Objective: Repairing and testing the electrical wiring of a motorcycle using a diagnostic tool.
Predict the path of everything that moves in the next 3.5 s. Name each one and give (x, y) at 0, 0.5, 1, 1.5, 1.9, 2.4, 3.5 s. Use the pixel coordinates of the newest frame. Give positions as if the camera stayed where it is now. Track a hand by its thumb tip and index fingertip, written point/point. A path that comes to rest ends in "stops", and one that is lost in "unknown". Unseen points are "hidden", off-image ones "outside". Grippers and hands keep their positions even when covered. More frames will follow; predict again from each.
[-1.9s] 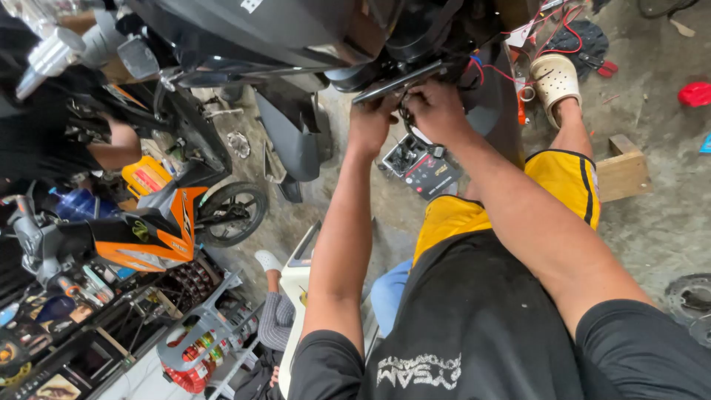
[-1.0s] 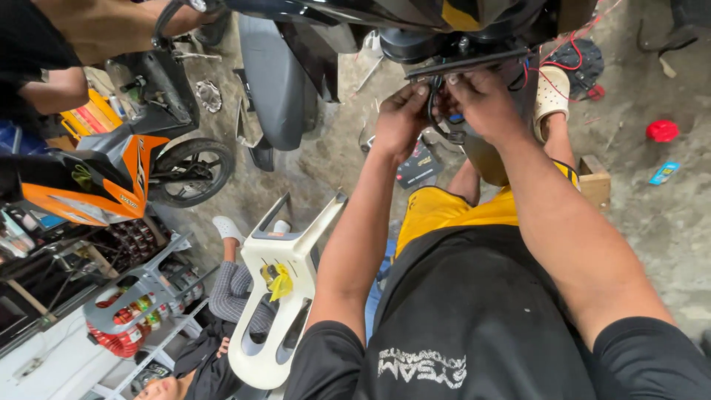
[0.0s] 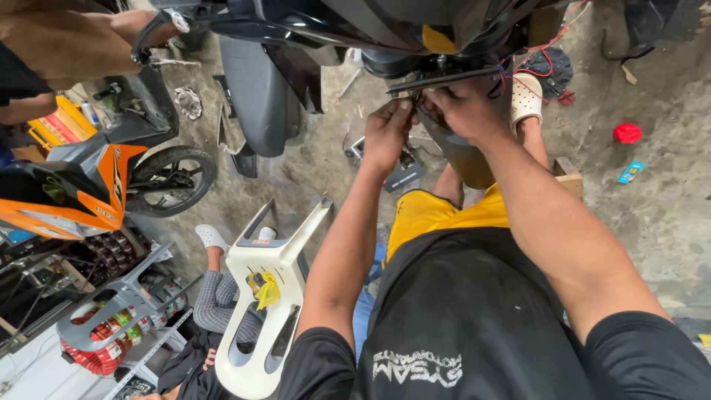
left hand: (405, 105)/(416, 117) (408, 102)/(419, 110) (418, 106)/(410, 94) (406, 99)/(410, 103) (415, 110)/(416, 99) (410, 115)/(414, 106) (402, 118)/(396, 117)
right hand: (432, 85)/(427, 96) (427, 115)/(426, 109) (421, 85)/(415, 90) (420, 91)/(417, 87) (417, 95)/(418, 84) (414, 89)/(422, 82) (600, 171)/(594, 177)

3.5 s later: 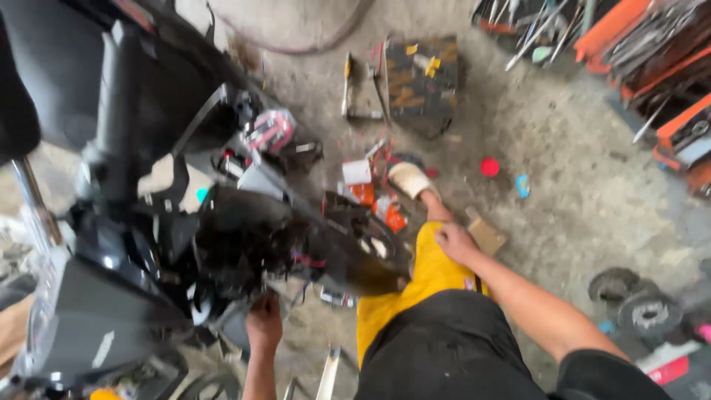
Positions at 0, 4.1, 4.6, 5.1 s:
black electrical tape roll: hidden outside (544, 40) (531, 174)
left hand: (275, 294)/(275, 292) outside/(456, 24) (559, 40)/(538, 60) (509, 219)/(510, 208)
right hand: (438, 233)/(440, 238) outside outside/(546, 39) (549, 172)/(490, 208)

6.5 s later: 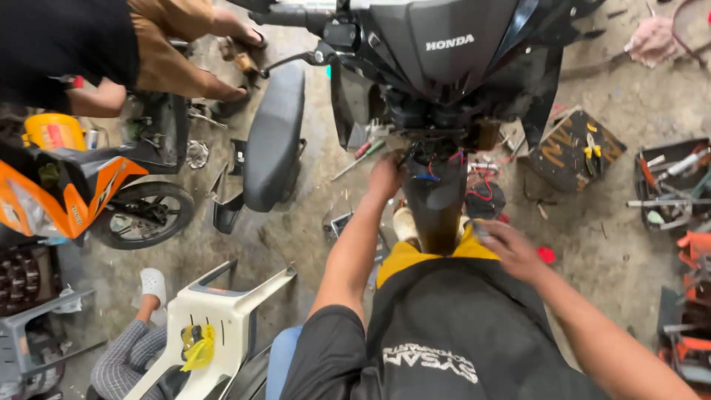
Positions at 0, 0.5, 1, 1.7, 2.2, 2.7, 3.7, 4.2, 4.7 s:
black electrical tape roll: (480, 230) (420, 169) (407, 167) (401, 173) (387, 160) (395, 152) (401, 166) (404, 168) (407, 171)
black wiring harness with connector: (407, 156) (402, 165) (393, 170) (393, 177) (394, 178) (398, 177) (385, 178) (389, 183) (396, 175)
left hand: (407, 169)/(404, 151) (406, 159)/(407, 157) (399, 153)/(400, 159) (396, 154)/(397, 161) (396, 160)/(395, 168) (397, 158)/(396, 156) (393, 156)/(394, 164) (394, 158)/(395, 160) (399, 156)/(402, 159)
right hand: (478, 237)/(477, 231) (420, 175)/(417, 173) (413, 173)/(405, 175) (401, 166)/(398, 166) (400, 163)/(398, 164) (406, 174)/(412, 156) (406, 172)/(397, 183) (388, 182)/(388, 186) (412, 168)/(408, 164)

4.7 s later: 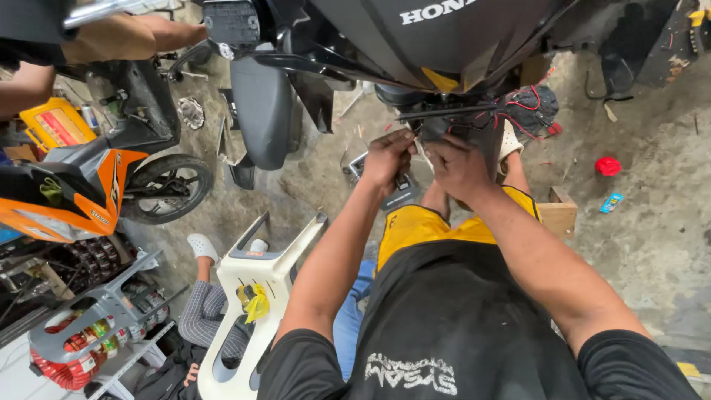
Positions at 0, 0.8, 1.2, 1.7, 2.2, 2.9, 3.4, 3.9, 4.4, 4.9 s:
black electrical tape roll: (423, 152) (418, 127) (432, 133) (412, 147) (418, 138) (424, 145) (420, 134) (413, 126) (407, 119) (424, 142)
black wiring harness with connector: (413, 137) (408, 132) (417, 122) (417, 130) (409, 132) (411, 126) (411, 129) (417, 137) (413, 137) (413, 131)
right hand: (430, 147)/(425, 143) (414, 133)/(408, 123) (431, 145)/(423, 163) (412, 157)/(409, 164) (424, 144)/(413, 156) (431, 131)/(425, 125) (445, 147)/(448, 141) (419, 132)/(416, 139) (440, 146)/(442, 129) (439, 148)/(433, 131)

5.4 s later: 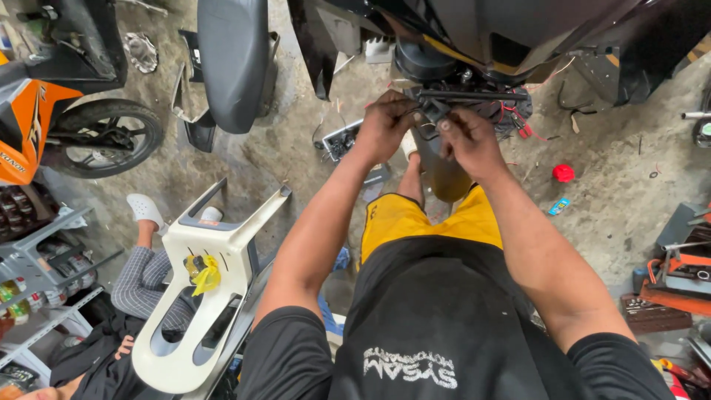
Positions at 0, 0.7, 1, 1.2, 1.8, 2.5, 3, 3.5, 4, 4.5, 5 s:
black electrical tape roll: (435, 111) (413, 97) (401, 95) (411, 99) (437, 117) (437, 118) (433, 130) (431, 127) (432, 129) (445, 118) (443, 110)
right hand: (439, 120)/(439, 129) (434, 108)/(432, 114) (421, 123)/(419, 109) (438, 134)/(437, 112) (449, 111)/(445, 128) (453, 108)/(460, 107) (440, 120)/(435, 106) (442, 114)/(441, 108) (446, 118)/(448, 104) (439, 108)/(443, 100) (431, 104)/(432, 98)

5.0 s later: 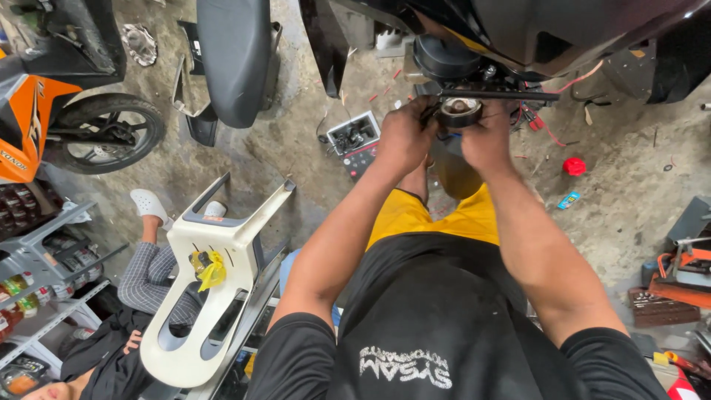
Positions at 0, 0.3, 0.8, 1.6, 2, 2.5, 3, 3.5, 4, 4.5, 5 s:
black electrical tape roll: (460, 111) (471, 115) (459, 118) (421, 91) (436, 99) (416, 98) (433, 100) (444, 95) (471, 97) (417, 97) (433, 86)
black wiring harness with connector: (430, 112) (442, 116) (442, 117) (438, 113) (438, 118) (453, 111) (454, 116) (431, 90) (446, 94) (451, 111) (454, 108)
left hand: (437, 121)/(436, 102) (439, 118)/(441, 106) (434, 110)/(438, 120) (432, 111)/(434, 114) (436, 112)/(441, 113) (444, 106)/(450, 118) (448, 111)/(453, 115) (441, 102)/(442, 98) (441, 99)/(446, 96) (443, 96)/(455, 110) (446, 104)/(445, 121)
right hand: (448, 105)/(450, 98) (467, 124)/(466, 112) (469, 111)/(470, 119) (441, 112)/(441, 114) (437, 126)/(438, 112) (468, 112)/(459, 124) (457, 137)/(450, 109) (438, 118)/(445, 114) (462, 104)/(472, 101) (471, 98)/(463, 105) (460, 125)/(461, 109)

